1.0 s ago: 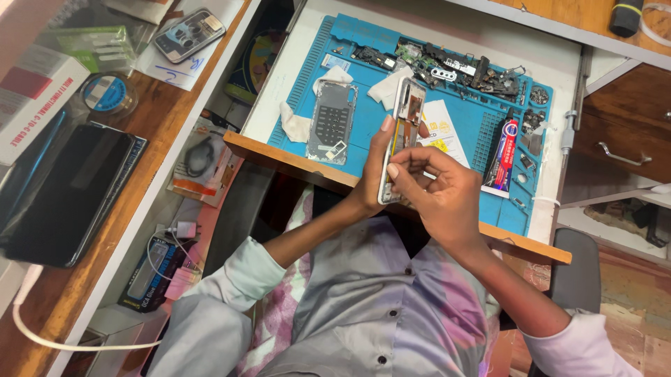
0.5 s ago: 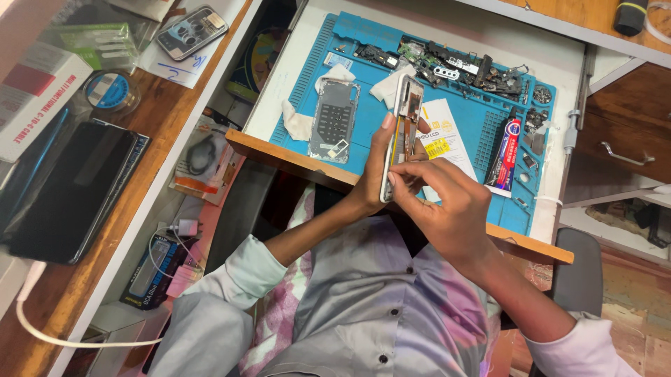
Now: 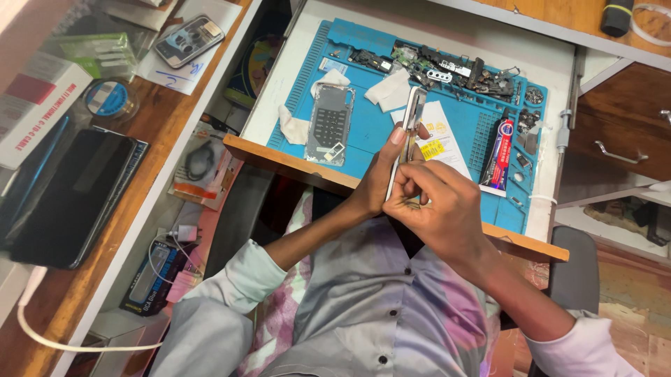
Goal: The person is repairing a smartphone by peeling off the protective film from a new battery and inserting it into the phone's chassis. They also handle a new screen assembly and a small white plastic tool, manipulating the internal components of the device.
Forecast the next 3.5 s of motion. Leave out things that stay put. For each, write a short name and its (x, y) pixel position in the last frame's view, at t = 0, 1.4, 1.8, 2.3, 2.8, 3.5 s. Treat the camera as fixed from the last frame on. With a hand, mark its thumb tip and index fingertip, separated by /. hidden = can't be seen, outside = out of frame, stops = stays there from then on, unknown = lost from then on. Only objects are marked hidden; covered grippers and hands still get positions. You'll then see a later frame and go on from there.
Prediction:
open smartphone chassis: (405, 145) (408, 149) (414, 152) (409, 155) (382, 135) (396, 133)
left hand: (396, 129)/(428, 139) (394, 125)/(435, 143) (397, 126)/(440, 141) (391, 127)/(436, 143) (361, 108)/(413, 127) (376, 104)/(423, 130)
right hand: (396, 185)/(402, 174) (441, 169)/(447, 149) (413, 186)/(416, 172) (422, 166)/(429, 151) (332, 193)/(325, 189) (78, 209)/(148, 134)

